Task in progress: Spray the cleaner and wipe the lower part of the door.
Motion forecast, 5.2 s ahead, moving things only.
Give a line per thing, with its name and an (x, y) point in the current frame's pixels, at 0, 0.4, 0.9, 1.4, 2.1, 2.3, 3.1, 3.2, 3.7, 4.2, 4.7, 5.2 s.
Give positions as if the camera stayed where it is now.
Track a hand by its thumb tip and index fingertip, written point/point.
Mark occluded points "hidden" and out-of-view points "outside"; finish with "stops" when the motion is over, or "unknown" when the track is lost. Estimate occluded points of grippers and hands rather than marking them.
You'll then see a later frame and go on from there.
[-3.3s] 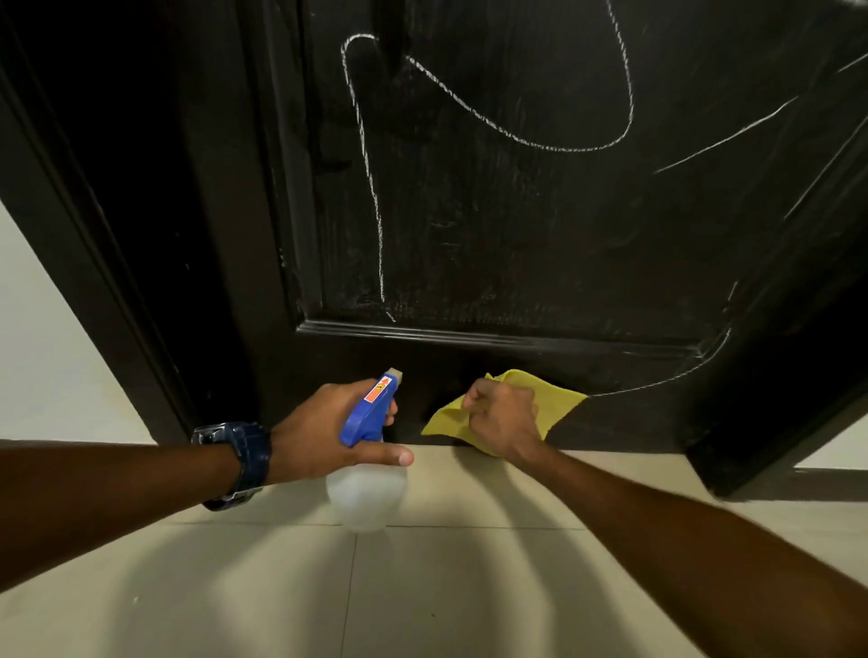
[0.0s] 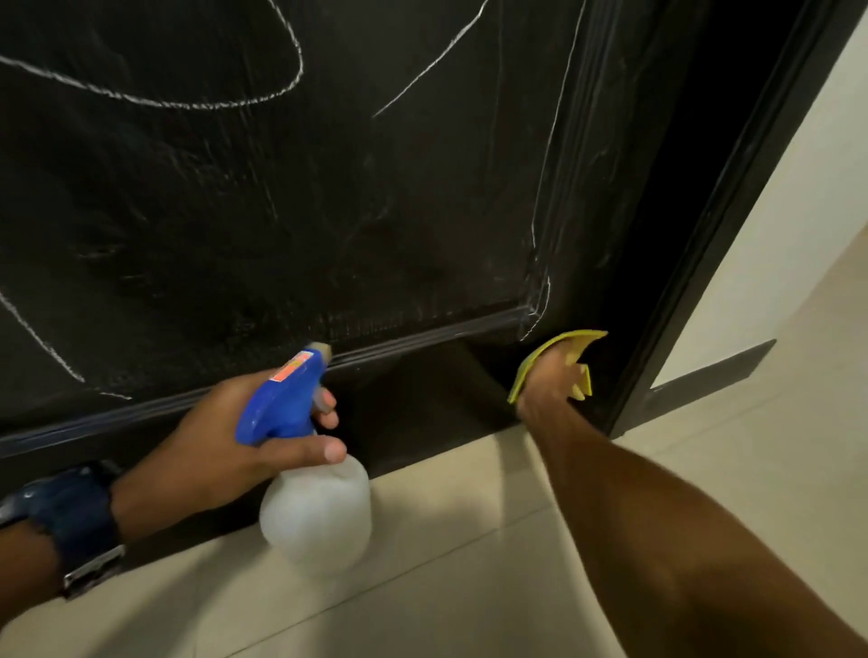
spray bottle with blue nozzle: (312, 486) (386, 508) (335, 518) (306, 518) (373, 480) (353, 473) (88, 599) (62, 606) outside outside outside (122, 571)
yellow cleaning cloth: (559, 358) (547, 373) (571, 302) (604, 241) (556, 401) (555, 401) (457, 348) (380, 369) (269, 399) (292, 380) (498, 334) (527, 325)
left hand: (332, 459)/(334, 408) (462, 491)/(429, 458) (380, 501)/(384, 440) (338, 498)/(356, 433) (390, 464)/(393, 415) (363, 454)/(373, 405) (125, 538)/(162, 478) (96, 544)/(142, 479) (27, 591)/(44, 522) outside outside/(21, 515) (185, 545)/(184, 476)
right hand: (549, 351)/(544, 364) (570, 344)/(552, 361) (547, 291)/(586, 293) (582, 226)/(635, 208) (545, 401)/(568, 409) (545, 402)/(572, 408) (406, 360)/(471, 330) (315, 395)/(367, 335) (293, 463)/(226, 409) (332, 405)/(294, 383) (530, 350)/(485, 326) (547, 347)/(521, 319)

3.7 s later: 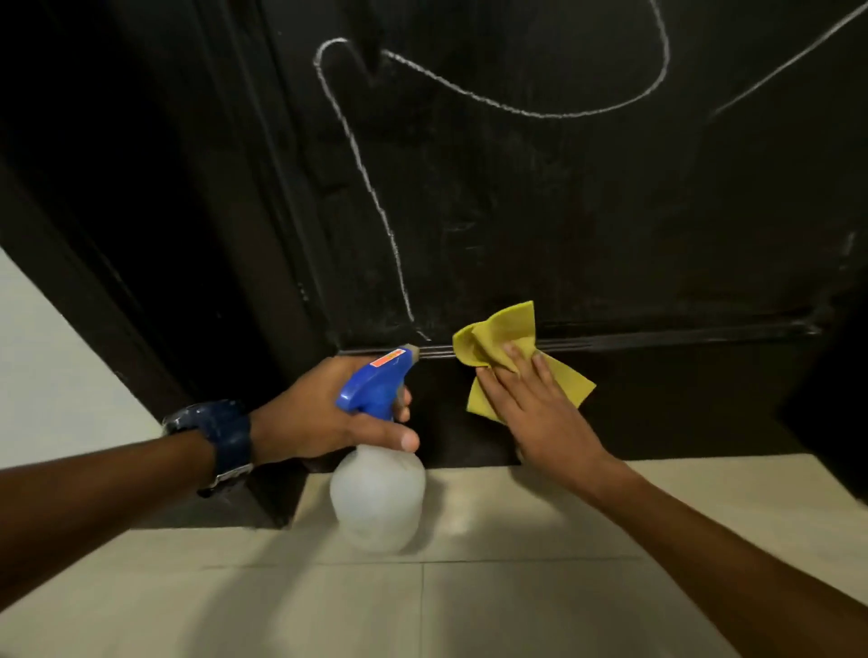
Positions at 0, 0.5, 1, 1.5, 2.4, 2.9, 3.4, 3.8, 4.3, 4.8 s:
spray bottle with blue nozzle: (377, 468) (332, 482) (370, 478) (474, 454) (537, 441) (583, 428) (637, 373) (710, 271) (766, 147) (576, 193)
yellow cleaning cloth: (515, 364) (539, 351) (766, 346) (805, 343) outside (809, 315) outside outside outside outside
left hand: (419, 447)/(403, 409) (380, 454)/(372, 411) (398, 460)/(404, 399) (518, 450)/(506, 401) (587, 429)/(578, 373) (645, 421)/(621, 366) (721, 354)/(670, 312) (842, 210)/(735, 197) outside/(759, 74) outside/(634, 84)
right hand: (525, 423)/(484, 364) (576, 381)/(538, 355) (812, 371)/(748, 335) (833, 372)/(795, 335) outside (811, 330)/(812, 306) (847, 218)/outside outside outside outside

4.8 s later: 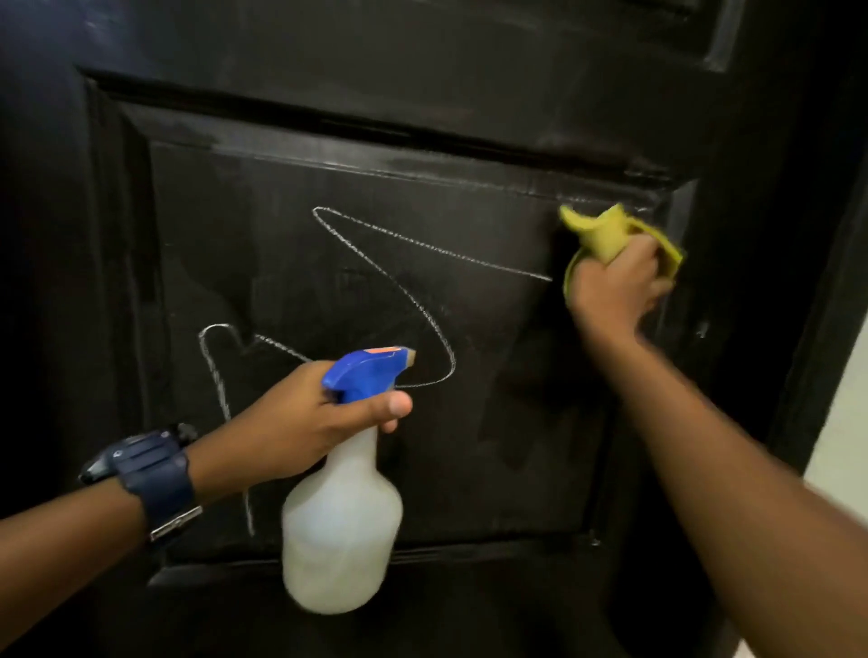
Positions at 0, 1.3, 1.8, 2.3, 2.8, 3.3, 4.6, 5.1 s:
spray bottle with blue nozzle: (346, 497) (60, 655) outside outside (4, 579) (0, 570) (102, 551) (125, 474)
yellow cleaning cloth: (616, 240) (285, 327) (208, 270) (151, 438) (144, 297) (345, 318) (386, 261) (354, 339)
left hand: (413, 394)/(402, 411) (126, 566)/(148, 537) (74, 592)/(104, 557) (21, 533)/(45, 517) (52, 479)/(69, 470) (16, 468)/(79, 446) (124, 470)/(160, 449) (173, 382)/(177, 384)
right hand: (605, 262)/(631, 247) (303, 367)/(302, 332) (239, 297)/(232, 259) (154, 455)/(173, 440) (172, 331)/(182, 307) (341, 390)/(332, 282) (314, 286)/(354, 198) (303, 373)/(294, 307)

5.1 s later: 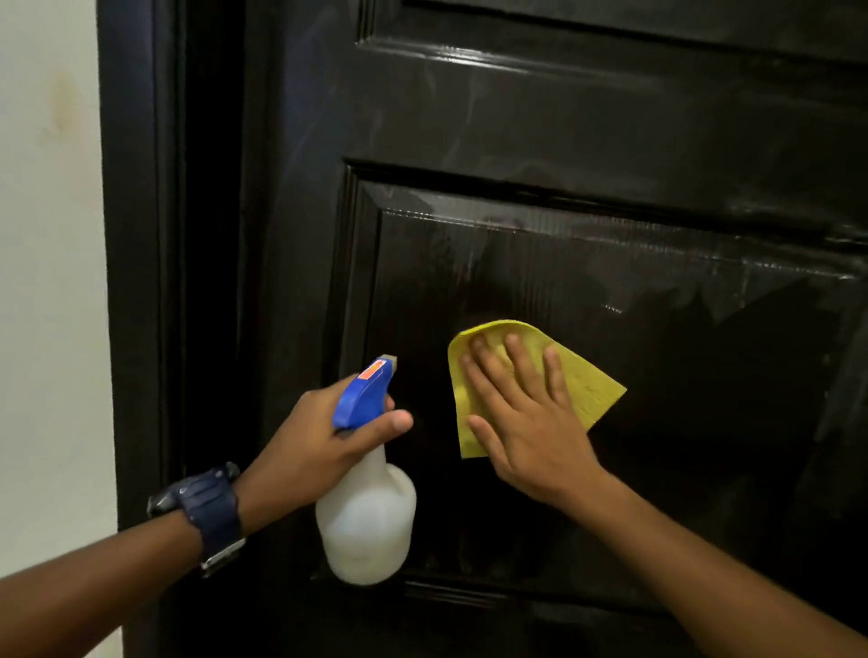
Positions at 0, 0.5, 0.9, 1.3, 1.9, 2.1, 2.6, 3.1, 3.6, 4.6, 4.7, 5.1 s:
spray bottle with blue nozzle: (366, 488) (330, 405) (313, 373) (378, 389) (626, 256) (639, 296) (647, 337) (427, 322) (337, 291) outside outside outside
yellow cleaning cloth: (523, 385) (480, 305) (422, 264) (711, 348) (702, 268) outside (725, 295) (696, 271) (470, 214) outside outside outside
left hand: (412, 417)/(392, 414) (374, 297)/(354, 337) (376, 262)/(325, 308) (438, 282)/(403, 316) (813, 113)/(651, 177) (808, 176)/(659, 224) (776, 214)/(668, 280) (505, 172)/(470, 249) (395, 132)/(352, 224) outside outside outside
right hand: (474, 411)/(471, 350) (431, 339)/(448, 272) (374, 307)/(381, 231) (651, 350)/(715, 292) (647, 295)/(668, 232) outside (634, 279)/(631, 252) (637, 279)/(626, 247) (428, 257)/(411, 220) outside outside (861, 471)/outside

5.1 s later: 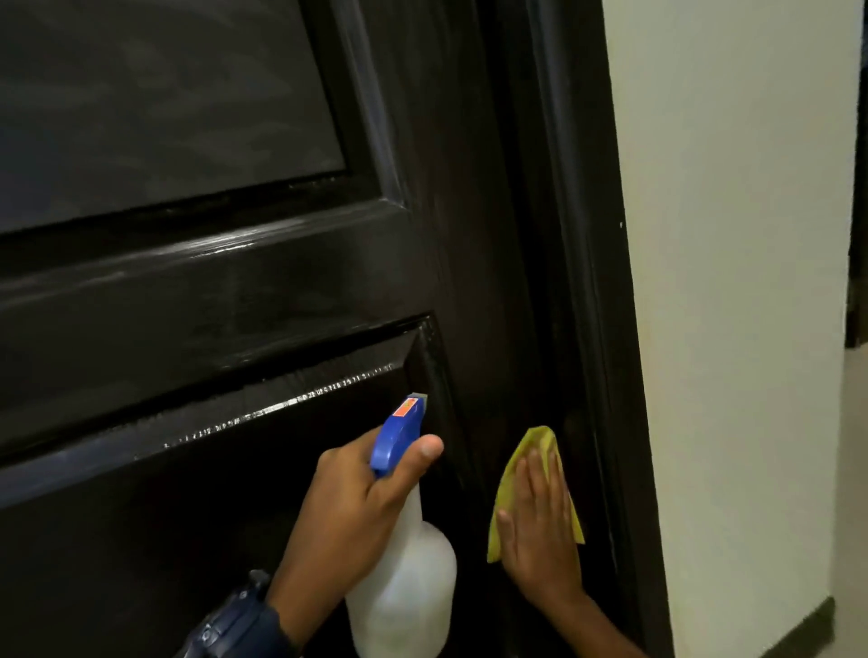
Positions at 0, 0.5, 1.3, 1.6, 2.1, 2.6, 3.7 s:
spray bottle with blue nozzle: (403, 548) (422, 626) (375, 657) (388, 638) outside outside outside
yellow cleaning cloth: (534, 491) (534, 569) (454, 393) (516, 580) outside (567, 654) (489, 615)
left hand: (425, 448)/(413, 473) (453, 518)/(445, 545) (389, 540)/(394, 560) (406, 528)/(409, 544) (423, 595)/(406, 593) (421, 630)/(408, 616) (409, 629)/(395, 625)
right hand: (504, 501)/(526, 450) (515, 577)/(549, 532) (424, 395)/(435, 354) (501, 594)/(473, 548) outside/(500, 643) (570, 634)/(583, 623) (480, 584)/(494, 571)

